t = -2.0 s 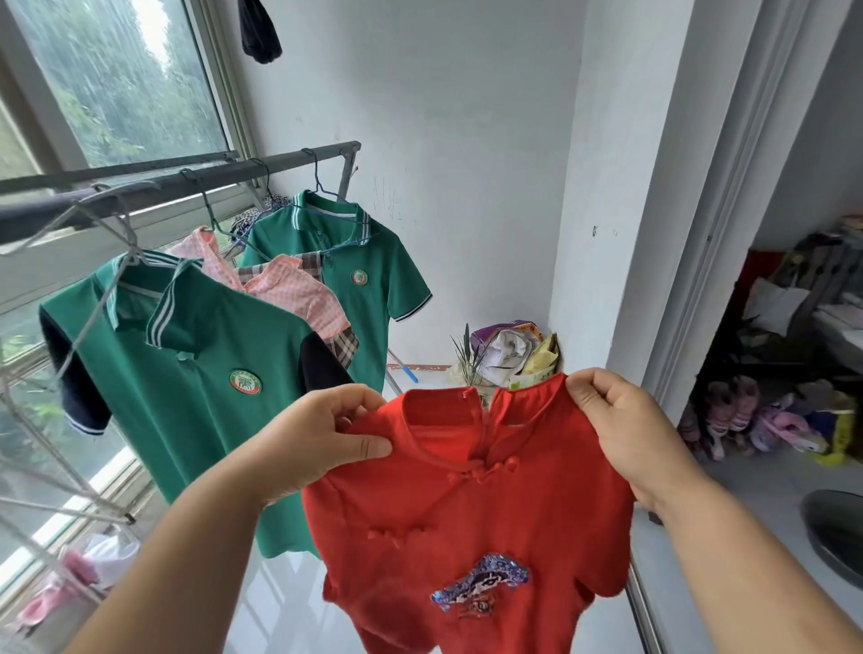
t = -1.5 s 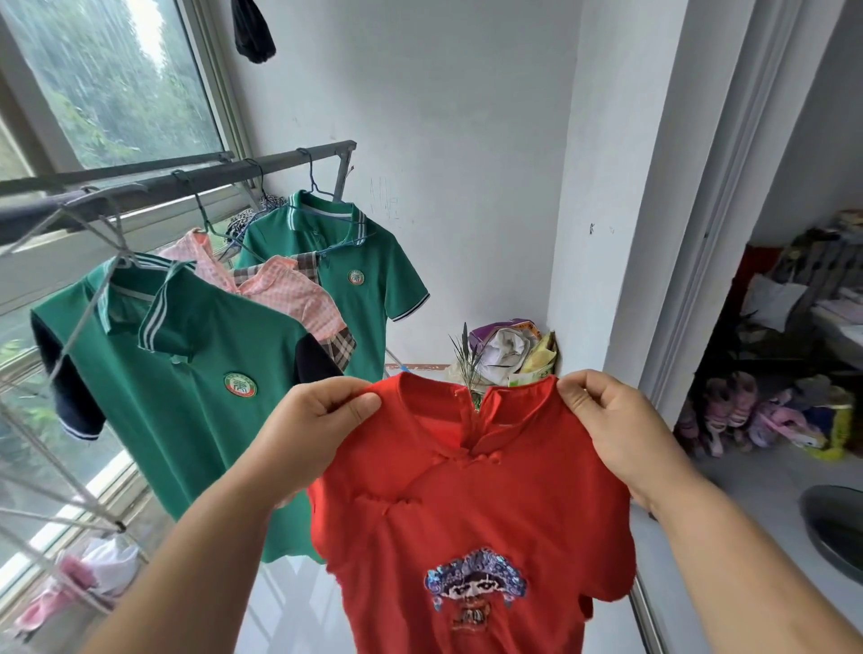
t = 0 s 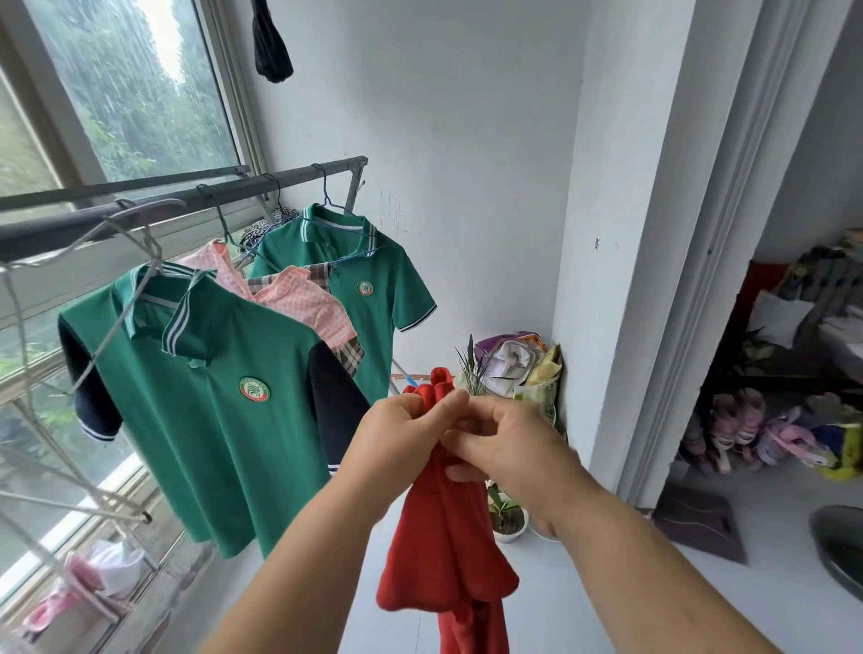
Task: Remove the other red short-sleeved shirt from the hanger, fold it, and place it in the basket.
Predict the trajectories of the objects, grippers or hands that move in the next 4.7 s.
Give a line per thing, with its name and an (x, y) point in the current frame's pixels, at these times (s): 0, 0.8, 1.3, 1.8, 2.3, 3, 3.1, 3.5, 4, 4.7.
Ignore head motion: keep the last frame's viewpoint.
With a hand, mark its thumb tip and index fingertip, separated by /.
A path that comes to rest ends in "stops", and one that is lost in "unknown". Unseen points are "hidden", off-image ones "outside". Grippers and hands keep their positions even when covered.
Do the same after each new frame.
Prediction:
red short-sleeved shirt: (448, 526) (469, 523) (502, 498) (498, 501) (482, 516) (487, 520) (492, 522) (501, 558) (512, 603) outside
left hand: (462, 387)/(435, 436) (452, 405)/(461, 418) (453, 464)/(437, 422) (450, 460)/(455, 423) (410, 455)/(426, 457) (450, 480)/(430, 463) (453, 480)/(430, 464) (447, 490)/(439, 473) (461, 562)/(452, 544) outside
right hand: (442, 435)/(430, 415) (461, 433)/(449, 412) (496, 394)/(482, 389) (518, 402)/(499, 390) (510, 429)/(507, 396) (507, 410)/(509, 381) (509, 413)/(509, 384) (519, 449)/(517, 417) (529, 525)/(524, 487) outside/(536, 626)

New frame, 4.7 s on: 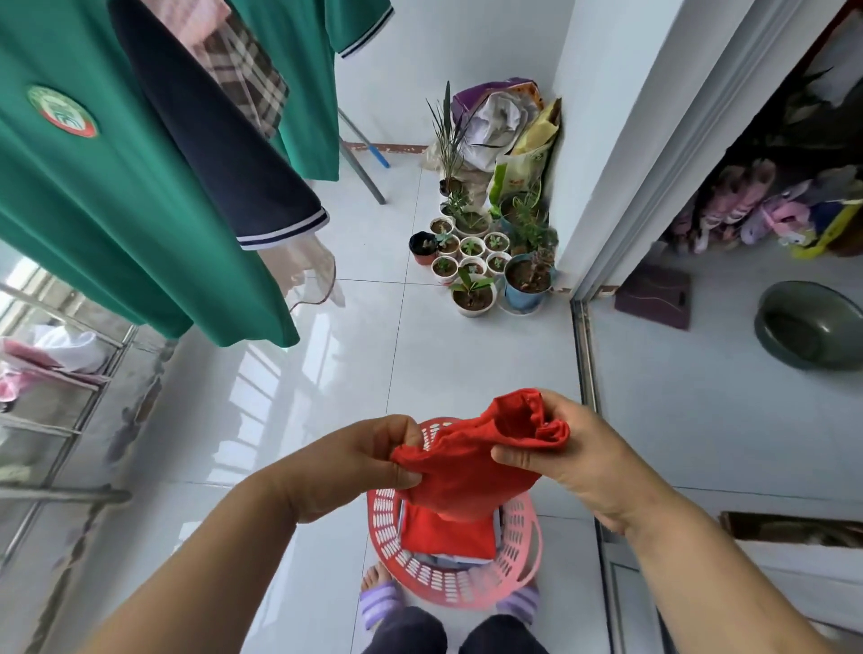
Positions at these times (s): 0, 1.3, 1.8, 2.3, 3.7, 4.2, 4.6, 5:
red short-sleeved shirt: (469, 465) (451, 538) (438, 542) (438, 541) (457, 483) (456, 487) (454, 443) (450, 455)
left hand: (421, 478)/(408, 461) (428, 557)/(429, 557) (410, 558)/(412, 554) (426, 562)/(411, 548) (424, 505)/(460, 495) (426, 503)/(449, 495) (424, 442)/(451, 435) (425, 485)/(454, 467)
right hand: (498, 463)/(492, 416) (464, 525)/(472, 526) (455, 571)/(461, 522) (454, 579)/(453, 573) (468, 515)/(474, 516) (472, 514)/(475, 515) (461, 463)/(463, 441) (474, 494)/(465, 477)

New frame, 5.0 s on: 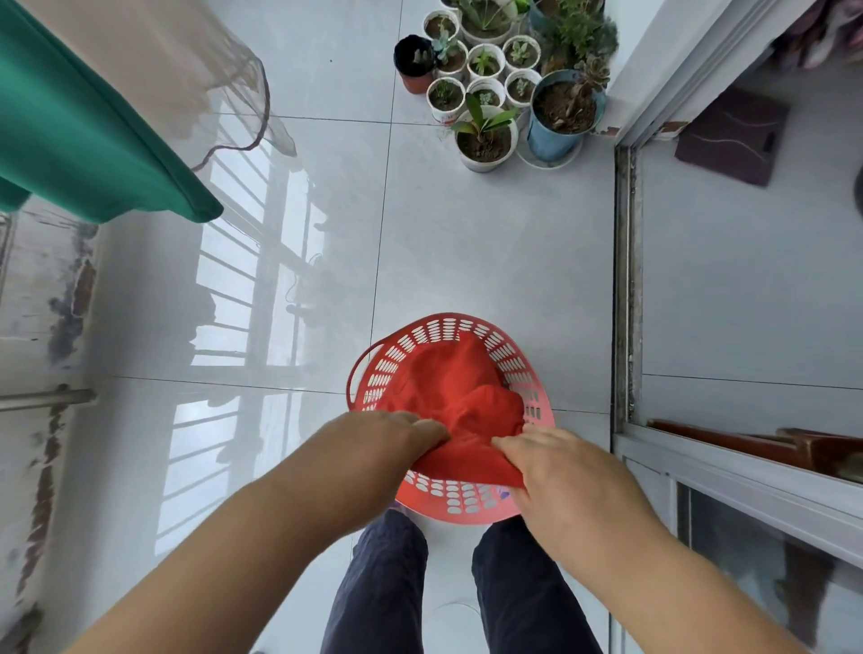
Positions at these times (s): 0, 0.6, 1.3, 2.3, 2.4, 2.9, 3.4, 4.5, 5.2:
red short-sleeved shirt: (458, 415) (453, 428) (447, 409) (451, 408) (451, 408) (450, 408) (449, 399) (452, 406) (477, 323)
pink plastic laundry basket: (453, 418) (453, 418) (453, 418) (453, 418) (453, 418) (453, 418) (453, 418) (458, 416) (486, 329)
left hand: (417, 453)/(464, 421) (419, 493)/(450, 484) (427, 373)/(416, 365) (417, 445)/(409, 434) (407, 441)/(404, 430) (409, 441)/(403, 432) (395, 355)/(416, 372) (392, 376)/(389, 405) (401, 286)/(406, 314)
right hand: (497, 469)/(480, 435) (492, 498)/(480, 489) (466, 374)/(470, 378) (472, 431)/(488, 427) (480, 431)/(493, 425) (481, 451)/(503, 429) (509, 441)/(508, 428) (537, 445)/(540, 458) (586, 322)/(589, 339)

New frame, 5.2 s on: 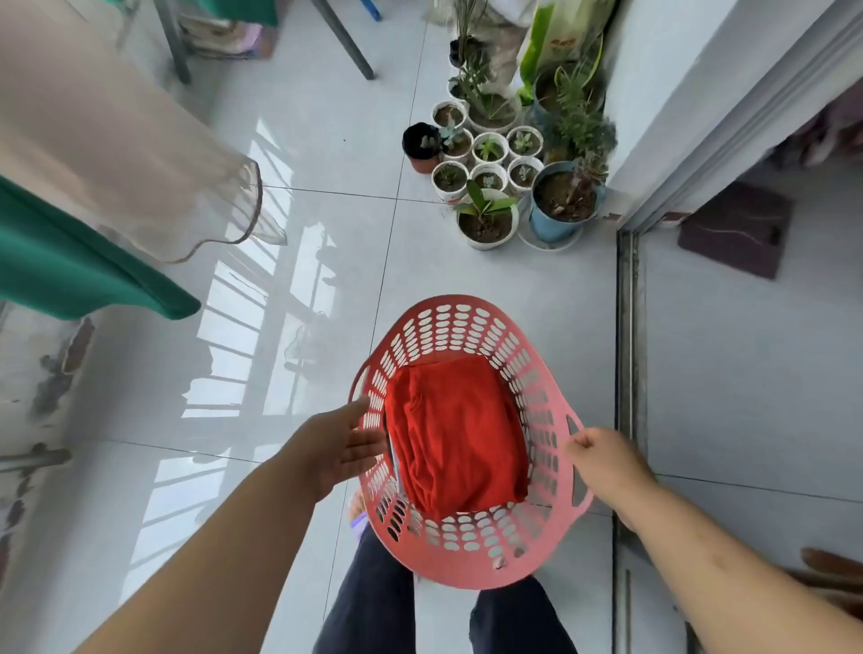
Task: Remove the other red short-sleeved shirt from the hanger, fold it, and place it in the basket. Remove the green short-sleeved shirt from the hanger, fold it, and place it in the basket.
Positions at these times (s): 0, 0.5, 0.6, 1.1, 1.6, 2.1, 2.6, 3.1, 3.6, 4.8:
red short-sleeved shirt: (456, 434) (458, 338) (459, 332) (466, 337) (466, 337) (466, 337) hidden hidden hidden hidden
pink plastic laundry basket: (465, 442) (467, 348) (468, 340) (472, 328) (471, 301) stops
green polo shirt with navy sleeves: (67, 263) (67, 263) (67, 263) (67, 263) (67, 263) (67, 263) (67, 263) (67, 263) outside outside
left hand: (372, 398)/(377, 425) (395, 312)/(395, 337) (398, 306)/(397, 329) (400, 259)/(409, 275) (395, 75)/(428, 104) outside unknown
right hand: (573, 448)/(575, 469) (561, 353)/(557, 364) (556, 347)/(550, 359) (561, 327)/(563, 339) (555, 235)/(555, 249) outside/(433, 20) unknown

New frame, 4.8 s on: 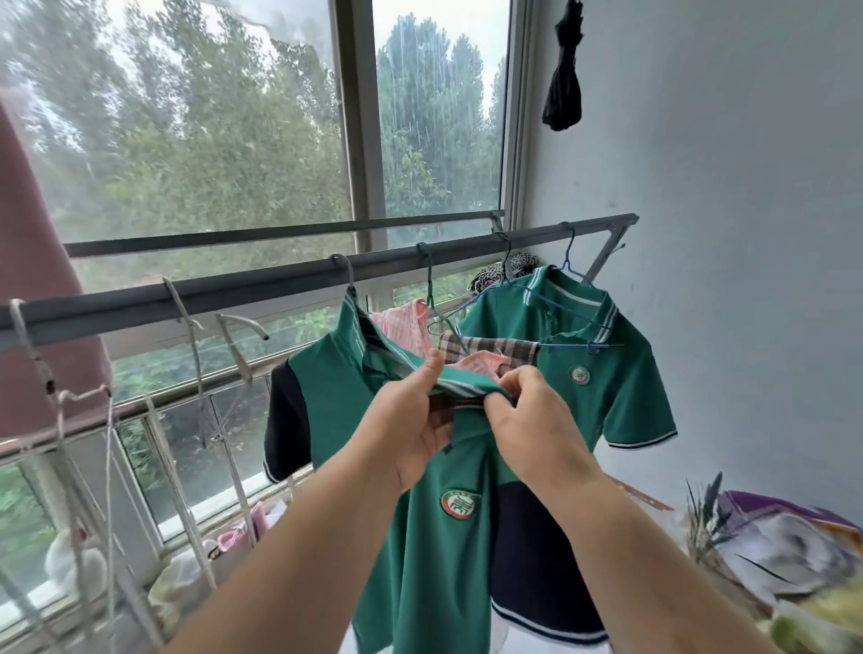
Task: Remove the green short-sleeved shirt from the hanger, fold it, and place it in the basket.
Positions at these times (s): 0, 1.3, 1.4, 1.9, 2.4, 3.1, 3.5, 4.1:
green polo shirt with navy sleeves: (438, 499) (442, 512) (439, 516) (437, 544) (458, 573) (525, 649) outside outside
white clothes hanger: (371, 337) (403, 365) (406, 365) (412, 349) (412, 325) (398, 377) (374, 384) (464, 475)
left hand: (447, 352)/(470, 385) (443, 378)/(448, 378) (445, 374)/(454, 376) (451, 326)/(475, 335) (443, 284)/(448, 296) (462, 361)/(477, 371) (488, 490)/(467, 455) (648, 608)/(633, 647)
right hand: (489, 388)/(493, 389) (532, 475)/(517, 477) (532, 481)/(508, 480) (452, 455)/(452, 470) (487, 482)/(485, 495) (549, 541)/(552, 560) (638, 551)/(627, 557) outside

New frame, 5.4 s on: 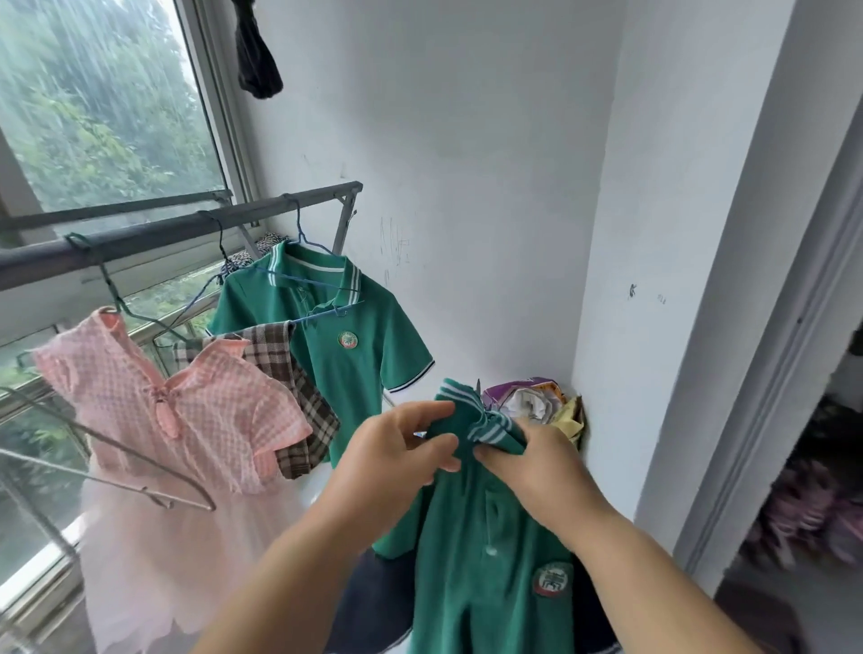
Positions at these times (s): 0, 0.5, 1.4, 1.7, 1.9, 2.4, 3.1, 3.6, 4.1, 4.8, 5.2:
green polo shirt with navy sleeves: (485, 546) (522, 542) (541, 567) (515, 587) (514, 567) (536, 549) (484, 519) (514, 539) (538, 537) (531, 515) (527, 522)
left hand: (452, 438)/(454, 405) (467, 432)/(458, 429) (503, 458)/(477, 462) (464, 500)/(457, 502) (468, 464)/(468, 465) (524, 443)/(523, 437) (495, 409)/(503, 401) (467, 419)/(471, 430) (509, 442)/(505, 444) (517, 402)/(507, 439) (467, 412)/(485, 429)
right hand: (468, 442)/(478, 433) (527, 430)/(524, 416) (576, 463)/(572, 442) (597, 496)/(585, 473) (581, 460)/(581, 443) (539, 432)/(530, 421) (551, 447)/(544, 453) (584, 421)/(568, 429) (590, 413)/(577, 430) (550, 416)/(539, 430) (590, 421)/(567, 439)

